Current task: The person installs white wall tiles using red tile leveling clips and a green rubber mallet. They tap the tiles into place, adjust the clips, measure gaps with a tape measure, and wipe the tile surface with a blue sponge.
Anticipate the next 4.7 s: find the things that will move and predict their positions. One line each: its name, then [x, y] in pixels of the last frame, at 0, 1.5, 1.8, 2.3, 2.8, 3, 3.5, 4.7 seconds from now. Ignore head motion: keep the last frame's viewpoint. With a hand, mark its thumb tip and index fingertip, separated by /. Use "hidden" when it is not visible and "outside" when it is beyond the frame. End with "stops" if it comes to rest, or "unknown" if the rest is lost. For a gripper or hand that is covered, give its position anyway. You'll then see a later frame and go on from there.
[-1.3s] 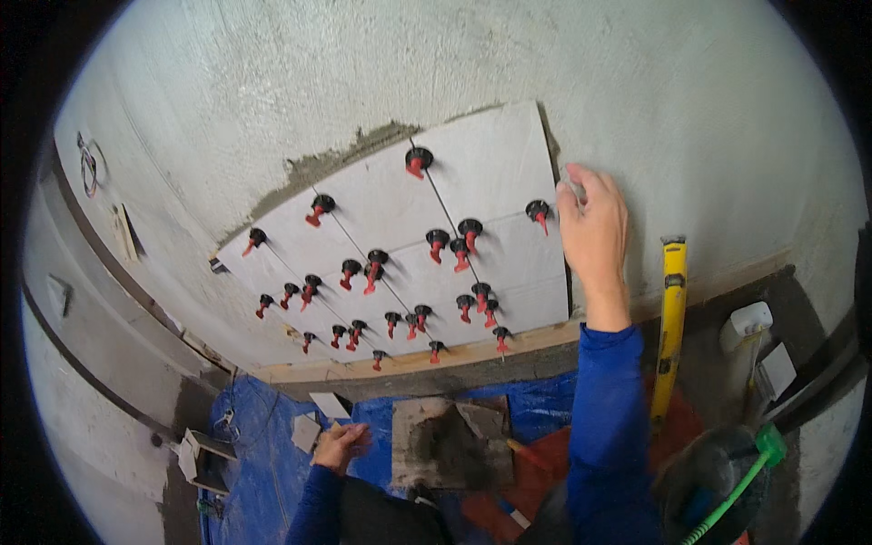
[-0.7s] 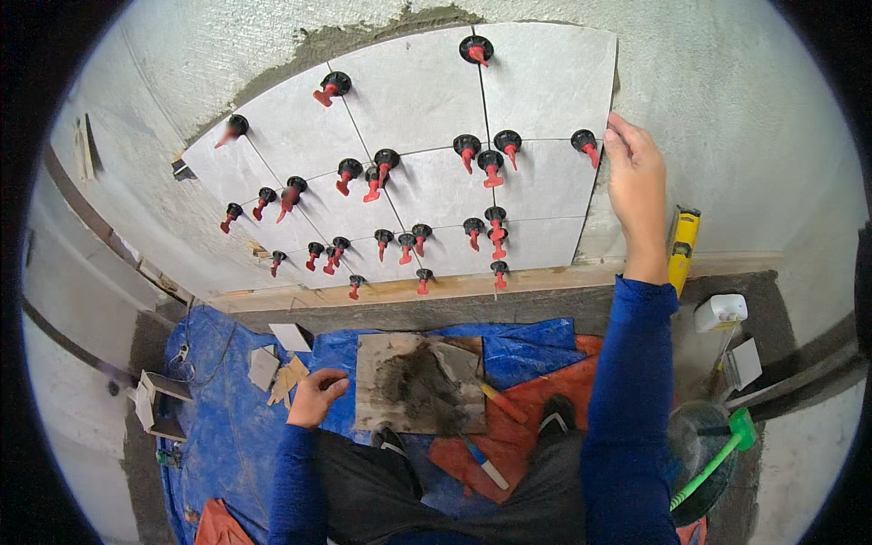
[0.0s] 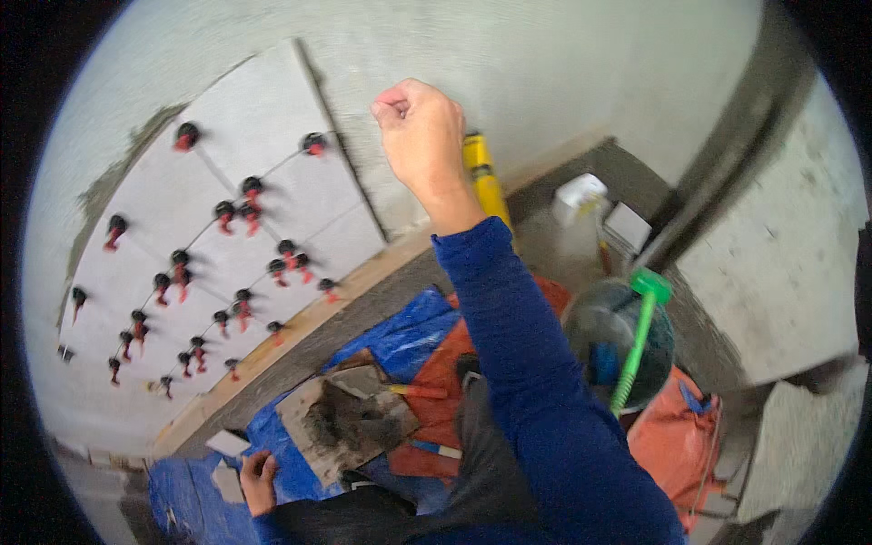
green rubber mallet: [640, 331] [385, 167] [367, 170] [367, 166] [367, 163] [367, 161] [381, 176] [355, 183]
left hand: [270, 457]/[270, 456] [203, 187]/[184, 189] [204, 183]/[183, 187] [208, 180]/[183, 187] [230, 165]/[184, 192] [229, 165]/[184, 185] [210, 264]/[204, 279] [322, 399]/[318, 400]
right hand: [408, 113]/[417, 110] [390, 204]/[407, 163] [384, 211]/[399, 164] [388, 203]/[403, 155] unknown

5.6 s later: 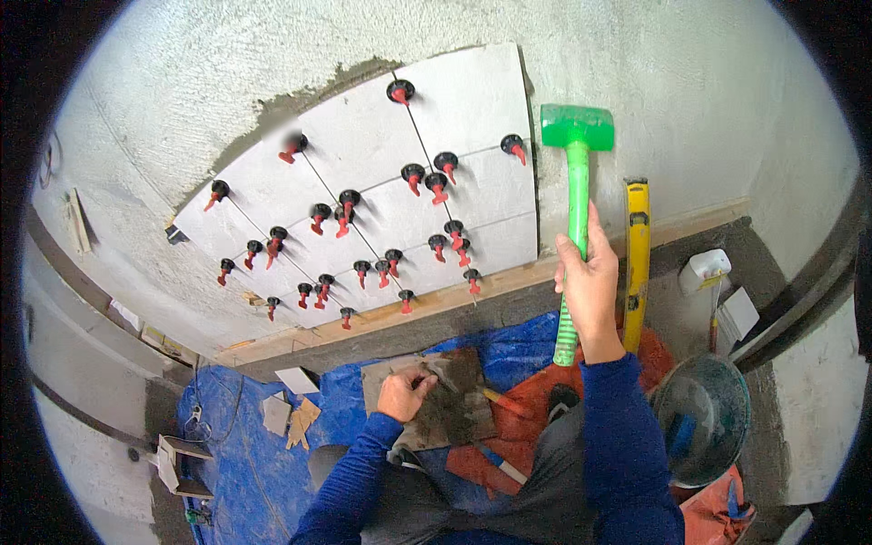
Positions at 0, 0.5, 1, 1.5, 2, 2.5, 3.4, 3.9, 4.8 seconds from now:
green rubber mallet: [578, 204] [579, 198] [570, 198] [594, 202] [584, 207] [668, 231] [710, 387] [707, 395] [707, 395]
left hand: [434, 378]/[427, 378] [426, 129]/[387, 150] [422, 132]/[385, 148] [413, 132]/[380, 143] [403, 131]/[368, 140] [386, 162]/[359, 180] [401, 407]/[392, 407] [485, 154]/[515, 169] [499, 154]/[493, 170]
right hand: [561, 240]/[585, 202] [559, 238]/[586, 199] [554, 235]/[580, 197] [573, 239]/[601, 203] [563, 238]/[589, 203] [642, 264]/[664, 237] [704, 391]/[726, 381] [516, 171]/[538, 175] [516, 172]/[517, 173]

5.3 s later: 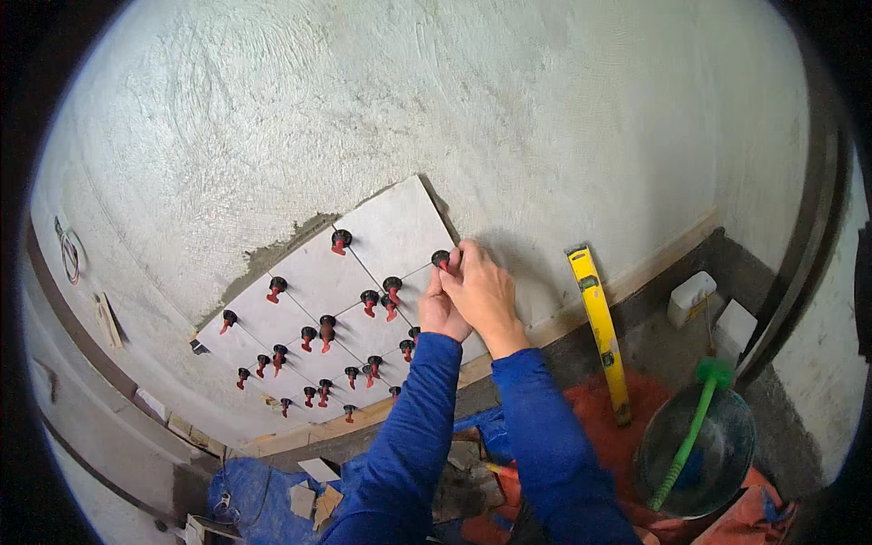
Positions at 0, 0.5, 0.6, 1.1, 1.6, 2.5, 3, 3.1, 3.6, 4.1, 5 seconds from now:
left hand: [432, 268]/[454, 254] [433, 267]/[453, 251] [435, 267]/[452, 254] [445, 270]/[462, 257] [443, 267]/[460, 255] [445, 269]/[466, 262] [379, 299]/[371, 299] [390, 288]/[377, 296] [395, 283]/[367, 287] [387, 285]/[362, 289] [401, 321]/[425, 323]
right hand: [445, 269]/[460, 252] [441, 274]/[456, 247] [444, 272]/[459, 244] [452, 269]/[462, 243] [452, 267]/[462, 245] [448, 271]/[463, 266] [400, 304]/[417, 294] [404, 305]/[419, 295] [396, 309]/[403, 304] [384, 307]/[396, 310] [408, 292]/[425, 293]

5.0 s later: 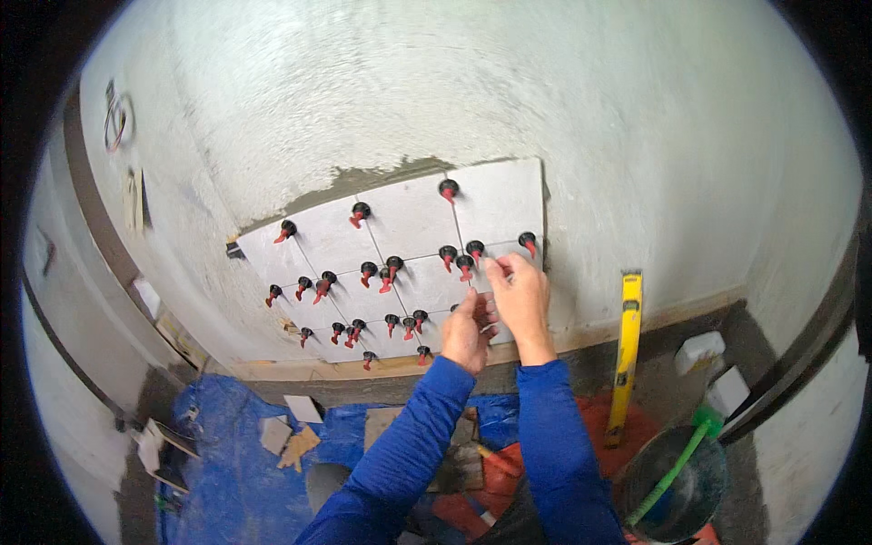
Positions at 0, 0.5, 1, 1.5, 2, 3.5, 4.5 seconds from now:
left hand: [468, 285]/[488, 294] [489, 260]/[489, 256] [493, 259]/[491, 251] [491, 259]/[492, 262] [478, 260]/[487, 259] [398, 437]/[392, 432] [394, 439]/[390, 423]
right hand: [489, 260]/[500, 266] [482, 247]/[505, 249] [485, 247]/[507, 255] [485, 247]/[507, 252] [476, 243]/[498, 251] [523, 218]/[533, 225] [476, 406]/[479, 392]

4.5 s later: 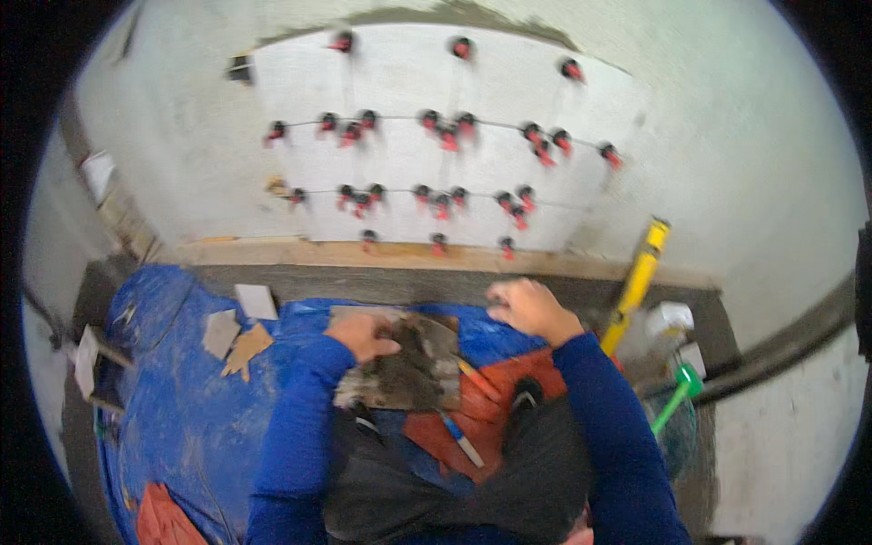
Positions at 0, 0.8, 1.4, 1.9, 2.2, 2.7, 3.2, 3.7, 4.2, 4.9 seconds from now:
small thin spacer pin: hidden hidden hidden hidden [523, 371] [524, 316] [519, 185] [473, 122] [469, 124] [423, 238]
left hand: [390, 343]/[382, 324] [378, 360]/[374, 340] [375, 363]/[368, 344] [363, 359]/[362, 340] [369, 354]/[366, 333] [374, 356]/[369, 338] [419, 346]/[413, 328] [421, 338]/[416, 319] [415, 336]/[410, 317] [389, 260]/[385, 240]
right hand: [494, 313]/[495, 297] [513, 373]/[515, 367] [510, 370]/[512, 369] [513, 370]/[517, 370] [518, 372]/[521, 369] [517, 365]/[523, 362] [518, 199]/[522, 192] [474, 126]/[480, 127] [474, 128]/[478, 128] [432, 240]/[439, 235]

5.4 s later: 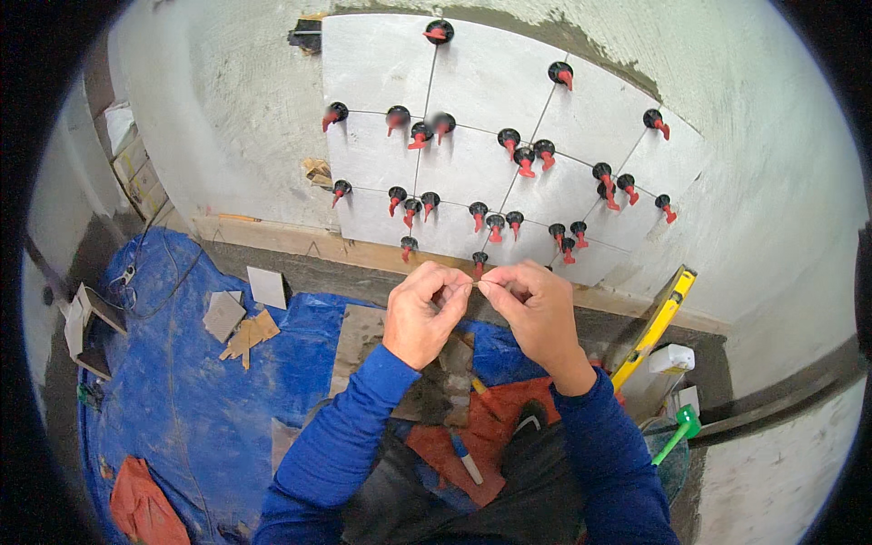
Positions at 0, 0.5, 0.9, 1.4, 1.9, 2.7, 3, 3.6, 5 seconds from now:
small thin spacer pin: [476, 282] [483, 284] [486, 284] [494, 320] [473, 327] [468, 331] hidden hidden hidden
left hand: [465, 289]/[464, 281] [471, 293]/[469, 285] [476, 292]/[473, 288] [484, 320]/[482, 318] [468, 330]/[468, 334] [467, 344]/[464, 341] [437, 378]/[437, 369] [457, 417]/[449, 421] [163, 313]/[168, 325]
right hand: [485, 288]/[490, 279] [494, 295]/[497, 289] [496, 295]/[499, 287] [501, 325]/[507, 323] [480, 345]/[487, 344] [474, 332]/[476, 331] [480, 351]/[487, 354] [482, 434]/[481, 419] unknown

